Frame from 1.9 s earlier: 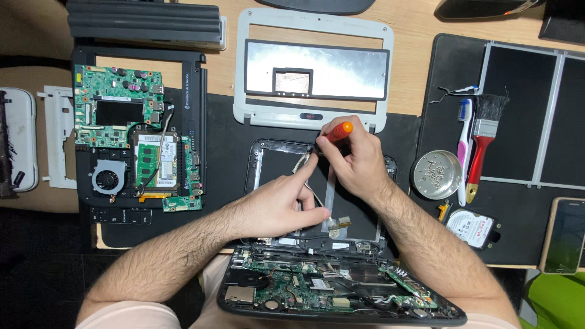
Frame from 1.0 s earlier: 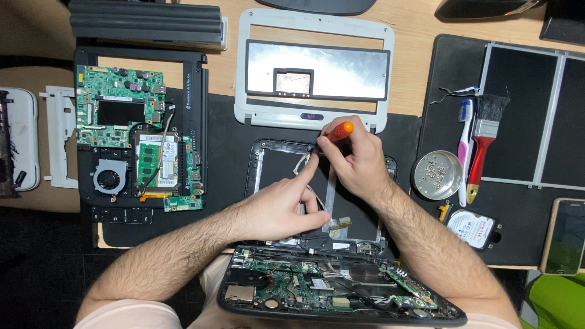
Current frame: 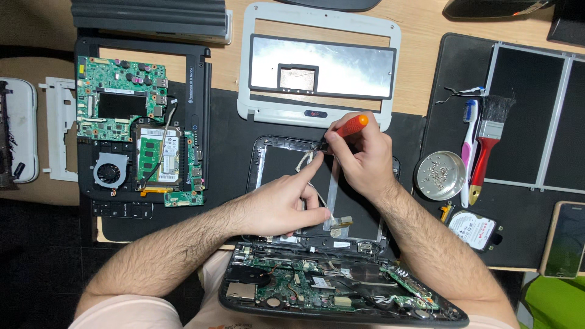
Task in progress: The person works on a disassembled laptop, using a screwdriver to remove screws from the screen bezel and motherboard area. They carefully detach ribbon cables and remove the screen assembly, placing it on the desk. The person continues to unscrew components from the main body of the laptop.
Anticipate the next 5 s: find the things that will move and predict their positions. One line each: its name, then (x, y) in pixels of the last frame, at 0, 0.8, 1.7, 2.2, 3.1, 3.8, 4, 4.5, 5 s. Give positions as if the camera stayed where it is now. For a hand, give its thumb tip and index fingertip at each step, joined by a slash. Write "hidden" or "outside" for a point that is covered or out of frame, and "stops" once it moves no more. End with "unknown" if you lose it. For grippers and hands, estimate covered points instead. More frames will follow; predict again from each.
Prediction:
orange-red screwdriver: (350, 127) (342, 132) (341, 132) (342, 132) (376, 116) (341, 170) (338, 171) (342, 169) (336, 171)
left hand: (327, 217)/(320, 157) (326, 214)/(316, 157) (326, 215)/(316, 155) (326, 208)/(319, 153) (300, 158)/(302, 149) (304, 160)/(303, 150) (305, 159)/(302, 150) (304, 158)/(301, 150) (312, 170)/(313, 156)
right hand: (337, 131)/(344, 127) (328, 132)/(334, 130) (328, 134)/(334, 130) (328, 133)/(335, 130) (360, 129)/(373, 98) (344, 168)/(334, 156) (338, 168)/(328, 154) (338, 167)/(328, 152) (334, 170)/(325, 155)

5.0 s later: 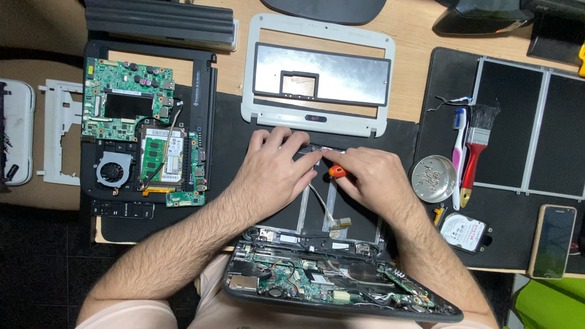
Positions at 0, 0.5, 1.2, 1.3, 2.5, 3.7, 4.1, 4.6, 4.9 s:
orange-red screwdriver: (336, 172) (335, 170) (355, 158) (386, 148) (364, 145) stops
left hand: (314, 170)/(315, 157) (316, 175)/(318, 157) (317, 175)/(318, 158) (317, 176)/(318, 159) (318, 180)/(317, 159) stops
right hand: (334, 171)/(326, 156) (335, 168)/(326, 152) (351, 162)/(342, 152) (369, 140)/(358, 153) (338, 141)/(352, 140) stops

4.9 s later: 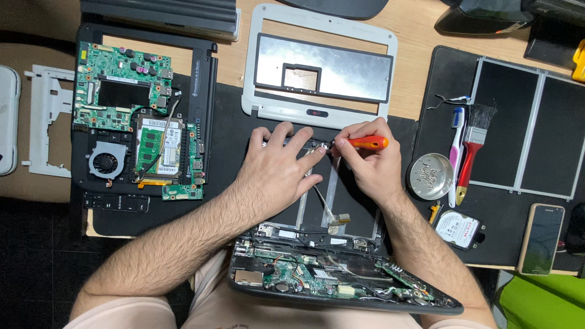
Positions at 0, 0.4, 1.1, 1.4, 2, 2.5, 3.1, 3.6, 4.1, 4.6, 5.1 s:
orange-red screwdriver: (365, 143) (368, 142) (365, 145) (364, 146) (362, 149) (358, 157) (359, 157) (356, 160) (363, 154) (358, 159) (357, 158)
left hand: (319, 177)/(317, 155) (320, 179)/(315, 156) (315, 166)/(315, 148) (314, 164)/(316, 149) (312, 155)/(317, 149) (309, 151)/(314, 149) (305, 152)/(317, 150) stops
right hand: (338, 138)/(352, 137) (342, 139)/(358, 136) (338, 144)/(352, 141) (336, 145)/(350, 142) (334, 147)/(346, 145) (330, 150)/(340, 151) (332, 150)/(340, 151) (331, 152)/(339, 155) (336, 148)/(349, 151) (330, 152)/(342, 154) (331, 151)/(341, 153)

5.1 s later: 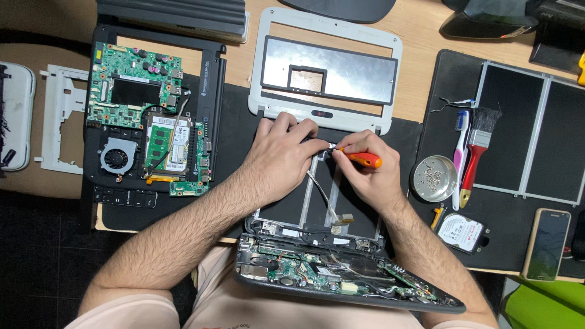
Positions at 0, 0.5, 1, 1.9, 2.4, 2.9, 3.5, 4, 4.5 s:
orange-red screwdriver: (361, 158) (371, 149) (365, 152) (370, 147) (378, 141) (408, 211) (418, 236) (440, 226) (421, 224)
open black laptop with exposed motherboard: (316, 238) (316, 238) (316, 238) (316, 238) (316, 238) (316, 238) (318, 244) (334, 218) (320, 201)
left hand: (309, 151)/(319, 150) (312, 166)/(318, 158) (319, 168)/(321, 154) (316, 161)/(324, 149) (327, 169)/(323, 150) (277, 170)/(285, 150) (258, 234)/(253, 183) (258, 224)/(245, 156) (233, 171)/(246, 150)
right hand: (336, 150)/(345, 152) (344, 144)/(358, 144) (339, 147)/(351, 147) (345, 144)/(359, 144) (356, 142)/(368, 136) (397, 220)/(410, 179) (403, 236)/(398, 238) (428, 218)/(426, 218) (414, 216)/(413, 213)

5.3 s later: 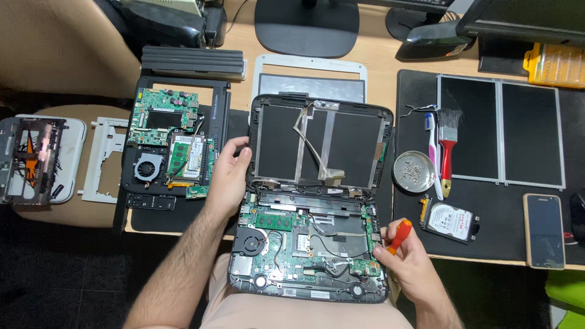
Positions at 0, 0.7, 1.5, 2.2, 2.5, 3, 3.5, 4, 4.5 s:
orange-red screwdriver: (399, 237) (398, 215) (376, 177) (371, 171) (372, 174) (394, 181) (392, 195) (331, 198) (319, 198)
open black laptop with exposed motherboard: (313, 192) (312, 170) (312, 161) (313, 157) (313, 158) (316, 155) stops
left hand: (246, 150)/(252, 141) (244, 134)/(246, 121) (266, 169)/(247, 134) (296, 187)/(252, 132) (299, 190)/(252, 131) (255, 162)/(246, 129) (250, 184)/(258, 158) (266, 182)/(268, 170) (259, 184)/(262, 165)
right hand: (375, 252)/(390, 239) (372, 224)/(388, 219) (355, 174)/(370, 174) (342, 176)/(367, 166) (340, 177)/(367, 170) (357, 179)/(387, 176) (367, 186)/(389, 189) (331, 201)/(322, 179) (322, 202)/(315, 191)

